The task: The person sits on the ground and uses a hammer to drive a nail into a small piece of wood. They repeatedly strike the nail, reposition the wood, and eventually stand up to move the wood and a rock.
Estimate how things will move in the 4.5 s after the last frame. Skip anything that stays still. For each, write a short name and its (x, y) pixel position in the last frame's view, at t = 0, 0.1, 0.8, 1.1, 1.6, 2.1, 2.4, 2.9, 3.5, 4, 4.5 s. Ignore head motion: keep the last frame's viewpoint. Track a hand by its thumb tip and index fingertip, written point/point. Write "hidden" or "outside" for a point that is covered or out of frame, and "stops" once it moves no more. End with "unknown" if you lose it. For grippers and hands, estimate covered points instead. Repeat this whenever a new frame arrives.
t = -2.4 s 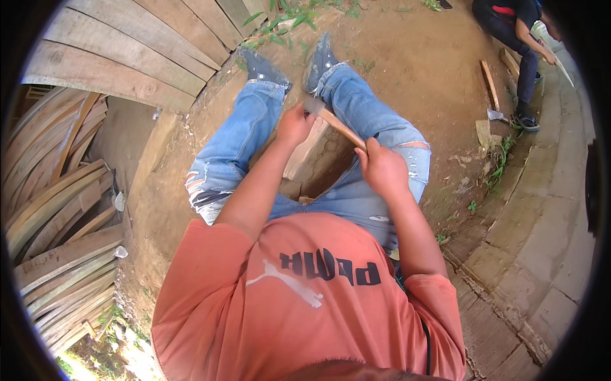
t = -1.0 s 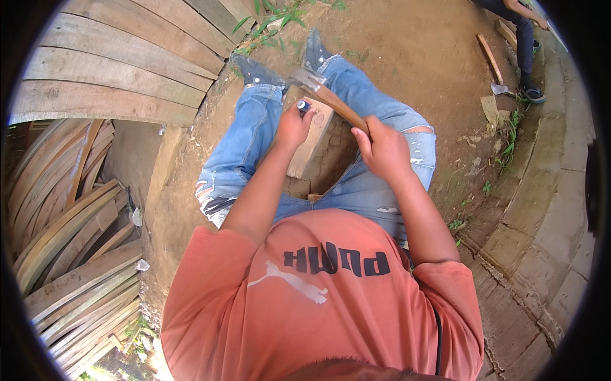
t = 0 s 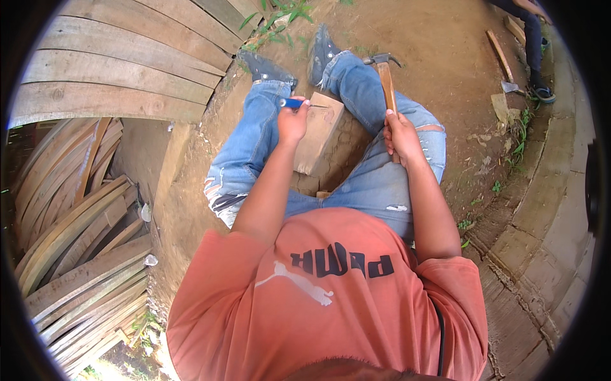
claw hammer with wooden handle: (388, 90) (390, 93) (369, 89) (343, 117) (371, 92) (369, 94) (369, 96) (358, 100) (350, 115) (380, 96) (370, 95)
chisel with blue handle: (302, 104) (310, 102) (317, 103) (317, 109) (296, 103) (308, 117) (311, 116) (313, 118) (313, 114) (298, 109) (313, 109)
left hand: (305, 101)/(303, 99) (313, 101)/(310, 100) (327, 103)/(322, 101) (325, 104)/(320, 100) (295, 98)/(298, 98) (318, 118)/(314, 114) (321, 118)/(315, 113) (326, 119)/(318, 114) (321, 117)/(316, 114) (306, 107)/(305, 105) (324, 112)/(318, 107)
right hand: (388, 110)/(386, 125) (388, 112)/(386, 126) (377, 117)/(386, 125) (368, 139)/(382, 139) (376, 125)/(380, 135) (375, 119)/(378, 132) (375, 121)/(378, 134) (372, 134)/(382, 136) (375, 140)/(389, 142) (388, 122)/(390, 137) (381, 124)/(388, 135)

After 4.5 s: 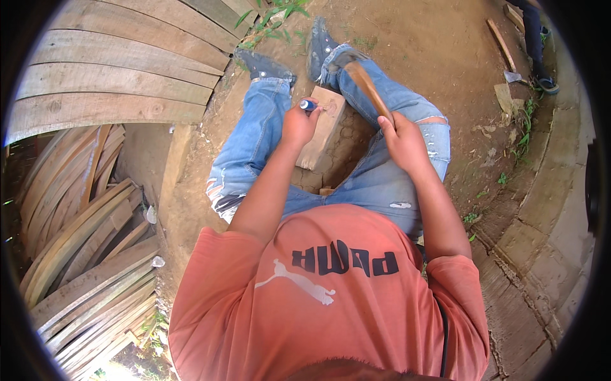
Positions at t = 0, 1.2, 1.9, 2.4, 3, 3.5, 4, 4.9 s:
claw hammer with wooden handle: (368, 89) (379, 85) (334, 105) (364, 88) (380, 84) (347, 101) (340, 93) (337, 91)
chisel with blue handle: (310, 106) (293, 102) (310, 103) (294, 100) (310, 98) (315, 97) (295, 99) (309, 95)
left hand: (321, 108)/(315, 103) (300, 101)/(297, 100) (321, 106)/(311, 103) (299, 95)/(300, 97) (320, 99)/(313, 98) (326, 101)/(315, 102) (295, 93)/(296, 98) (320, 97)/(308, 100)
right hand: (381, 118)/(388, 129) (381, 109)/(381, 125) (360, 125)/(375, 125) (369, 122)/(376, 129) (382, 108)/(382, 124) (366, 124)/(380, 124) (359, 121)/(373, 125) (357, 117)/(371, 121)

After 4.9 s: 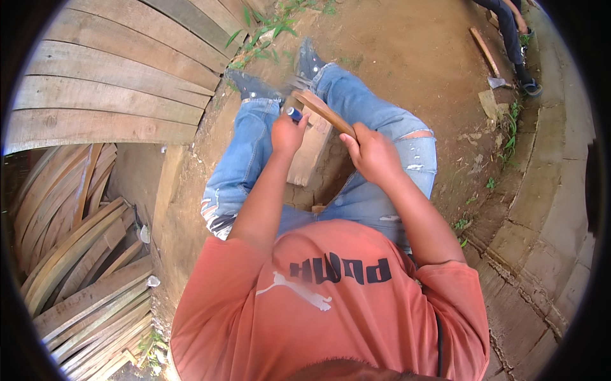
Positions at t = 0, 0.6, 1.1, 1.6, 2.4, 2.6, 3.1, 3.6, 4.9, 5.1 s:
claw hammer with wooden handle: (325, 112) (331, 113) (354, 110) (334, 107) (373, 101) (391, 112) (367, 119) (370, 118) (311, 119) (315, 113)
chisel with blue handle: (297, 116) (294, 115) (293, 129) (301, 122) (301, 113) (296, 113) (299, 143) (330, 109) (252, 147) (262, 145)
left hand: (308, 118)/(296, 121) (302, 116)/(291, 115) (300, 131)/(296, 126) (312, 127)/(303, 122) (311, 114)/(303, 114) (303, 116)/(298, 116) (309, 143)/(304, 138) (334, 120)/(326, 114) (261, 147)/(258, 142) (269, 143)/(266, 139)
right hand: (344, 137)/(357, 140) (350, 140)/(361, 143) (362, 134)/(367, 143) (352, 137)/(365, 137) (381, 131)/(387, 143) (394, 131)/(394, 147) (378, 140)/(384, 155) (378, 139)/(384, 152) (326, 138)/(325, 137) (324, 131)/(325, 128)

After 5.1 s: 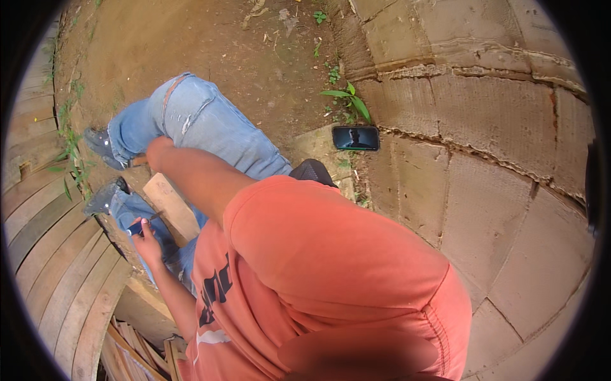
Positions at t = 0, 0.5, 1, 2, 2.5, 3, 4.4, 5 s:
claw hammer with wooden handle: (139, 161) (142, 163) (149, 161) (129, 169) (133, 169) (157, 142) (142, 175) (147, 191)
chisel with blue handle: (141, 225) (141, 216) (142, 211) (148, 201) (147, 190) (141, 194) (147, 198) (147, 198)
left hand: (142, 219)/(140, 217) (143, 210)/(140, 208) (146, 206)/(141, 205) (152, 197)/(147, 196) (152, 189)/(148, 188) (143, 192)/(141, 191) (153, 195)/(145, 194) (151, 193)/(147, 191)
right hand: (157, 162)/(158, 157) (149, 162)/(157, 154) (161, 158)/(169, 152) (147, 167)/(155, 154) (157, 179)/(163, 164) (177, 141)/(188, 127) (163, 173)/(168, 157) (164, 183)/(169, 166)

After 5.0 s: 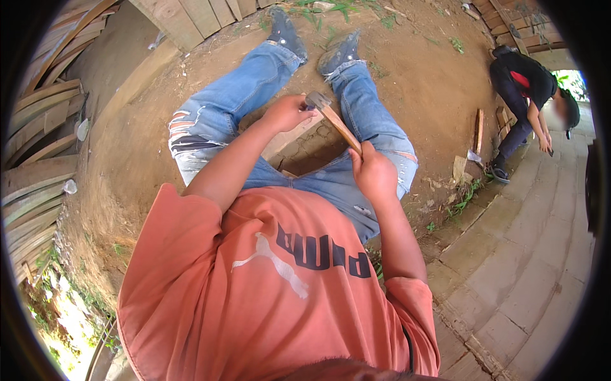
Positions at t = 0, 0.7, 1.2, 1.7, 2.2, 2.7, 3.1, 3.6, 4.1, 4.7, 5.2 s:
claw hammer with wooden handle: (339, 126) (388, 127) (369, 123) (373, 113) (367, 111) (370, 128) (367, 126) (367, 124) (367, 115) (354, 122) (361, 127)
chisel with blue handle: (307, 107) (300, 87) (309, 96) (313, 100) (314, 99) (309, 89) (282, 86) (305, 92) (311, 96) (311, 95) (289, 85)
left hand: (316, 115)/(312, 106) (306, 89)/(298, 84) (315, 105)/(307, 99) (319, 106)/(313, 99) (320, 108)/(315, 98) (317, 93)/(307, 87) (284, 77)/(281, 81) (312, 96)/(302, 91) (318, 103)/(309, 93) (313, 102)/(310, 92) (294, 83)/(290, 82)
right hand: (352, 152)/(364, 157) (381, 146)/(375, 157) (368, 147)/(366, 161) (374, 143)/(378, 151) (368, 143)/(375, 143) (370, 150)/(371, 163) (370, 146)/(367, 161) (369, 147)/(367, 162) (366, 143)/(373, 144) (360, 150)/(368, 154) (366, 150)/(368, 158)

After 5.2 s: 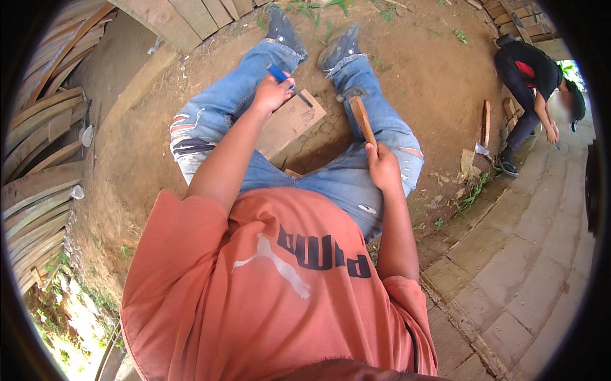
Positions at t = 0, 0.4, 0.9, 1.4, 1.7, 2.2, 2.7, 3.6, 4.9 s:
claw hammer with wooden handle: (363, 121) (363, 120) (361, 106) (350, 115) (357, 127) (356, 127) (357, 105) (369, 115) (372, 103)
chisel with blue handle: (287, 83) (303, 88) (310, 90) (307, 89) (290, 83) (296, 83) (309, 94) (300, 76) (307, 88)
left hand: (292, 80)/(288, 79) (310, 92)/(304, 86) (316, 99)/(311, 91) (316, 97)/(308, 90) (295, 79)/(289, 82) (304, 83)/(296, 80) (320, 100)/(309, 94) (305, 75)/(296, 76) (318, 94)/(306, 90)
right hand: (369, 145)/(371, 152) (369, 144)/(371, 151) (364, 137)/(375, 141) (360, 141)/(370, 146) (366, 151)/(374, 158) (365, 150)/(372, 156) (366, 140)/(376, 147) (369, 142)/(372, 152) (374, 134)/(376, 145)

